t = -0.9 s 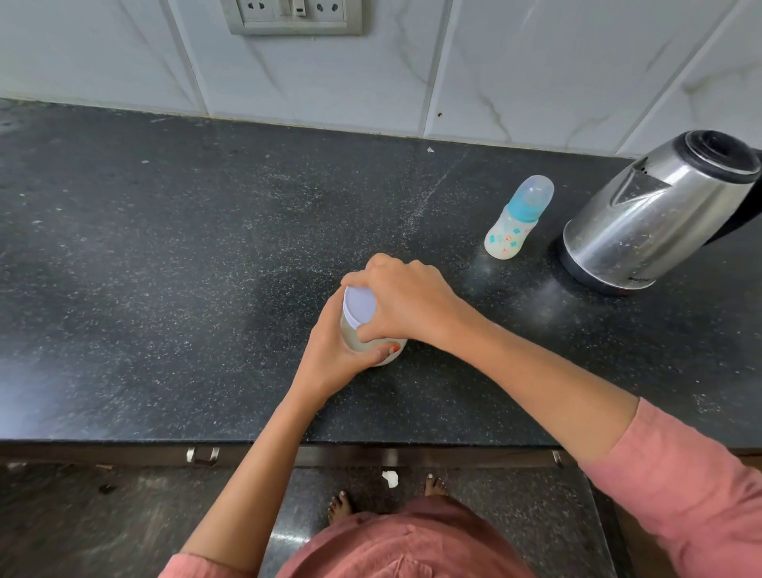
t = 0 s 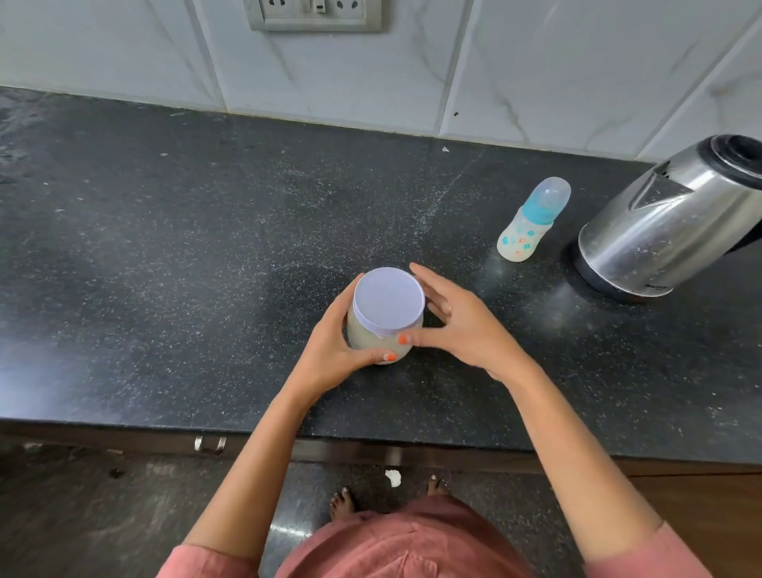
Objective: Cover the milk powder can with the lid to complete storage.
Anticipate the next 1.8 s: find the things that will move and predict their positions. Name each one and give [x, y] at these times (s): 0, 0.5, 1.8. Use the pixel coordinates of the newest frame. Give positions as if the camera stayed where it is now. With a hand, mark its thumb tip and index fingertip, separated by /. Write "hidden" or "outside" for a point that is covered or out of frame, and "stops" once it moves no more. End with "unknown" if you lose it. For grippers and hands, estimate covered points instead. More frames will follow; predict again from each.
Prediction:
clear milk powder jar: [383, 328] [387, 321] [420, 216]
round lavender lid: [388, 299] [389, 294] [424, 187]
left hand: [398, 354]/[369, 278] [387, 355]/[362, 286] [425, 235]/[399, 194]
right hand: [393, 343]/[405, 268] [386, 357]/[406, 284] [429, 239]/[439, 195]

